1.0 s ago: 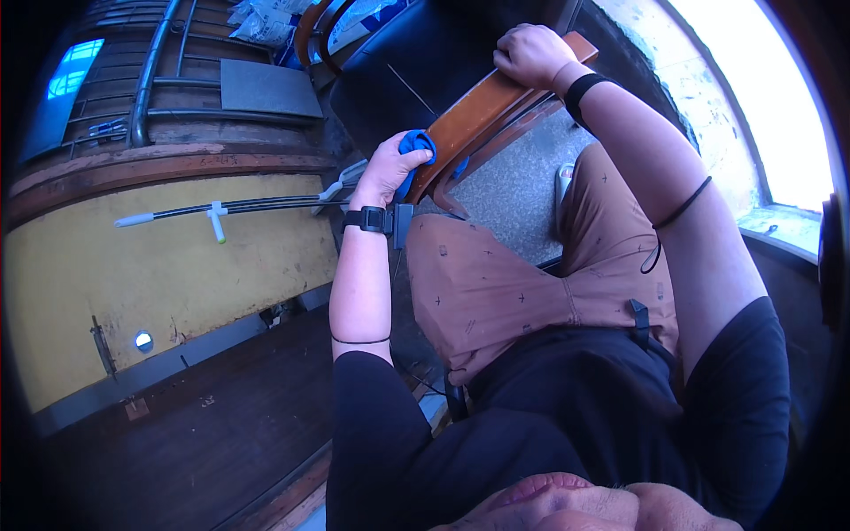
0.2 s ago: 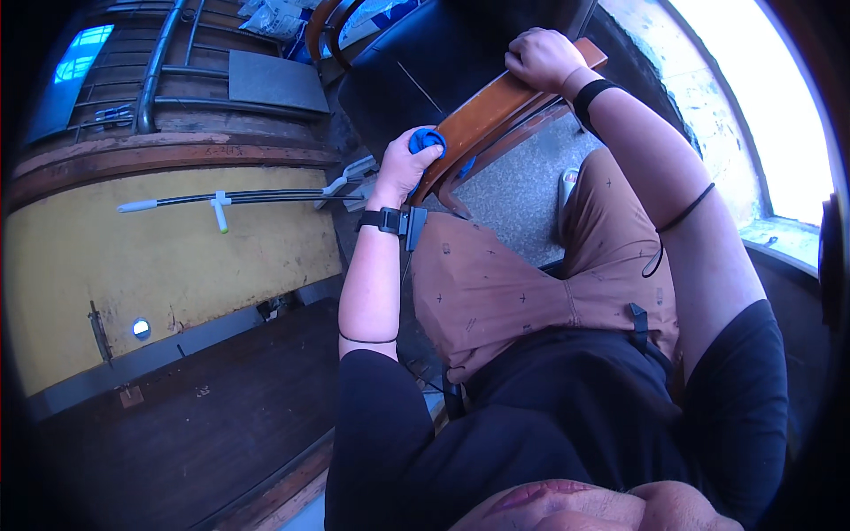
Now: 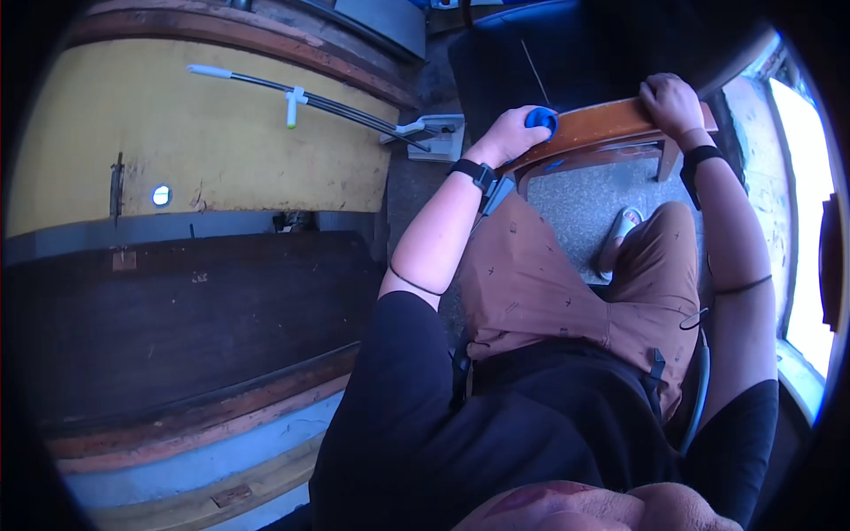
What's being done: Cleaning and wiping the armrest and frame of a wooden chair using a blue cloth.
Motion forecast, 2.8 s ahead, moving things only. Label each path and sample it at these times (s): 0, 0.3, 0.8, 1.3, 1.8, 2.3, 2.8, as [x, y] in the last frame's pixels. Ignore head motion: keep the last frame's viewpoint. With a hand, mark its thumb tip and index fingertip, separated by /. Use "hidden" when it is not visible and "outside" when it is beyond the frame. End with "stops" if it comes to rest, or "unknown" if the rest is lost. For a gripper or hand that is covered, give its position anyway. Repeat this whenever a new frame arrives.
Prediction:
blue cloth: [541, 121] [542, 116] [551, 123] [543, 121] [509, 146] [476, 120] [171, 252]
left hand: [550, 133]/[552, 120] [552, 127]/[552, 118] [557, 131]/[557, 121] [550, 122]/[550, 117] [563, 141]/[558, 129] [437, 120]/[436, 118] [150, 243]/[156, 243]
right hand: [644, 84]/[652, 88] [646, 82]/[653, 82] [650, 84]/[657, 88] [649, 83]/[656, 86] [664, 103]/[669, 111] [654, 114]/[650, 102] [241, 100]/[248, 92]

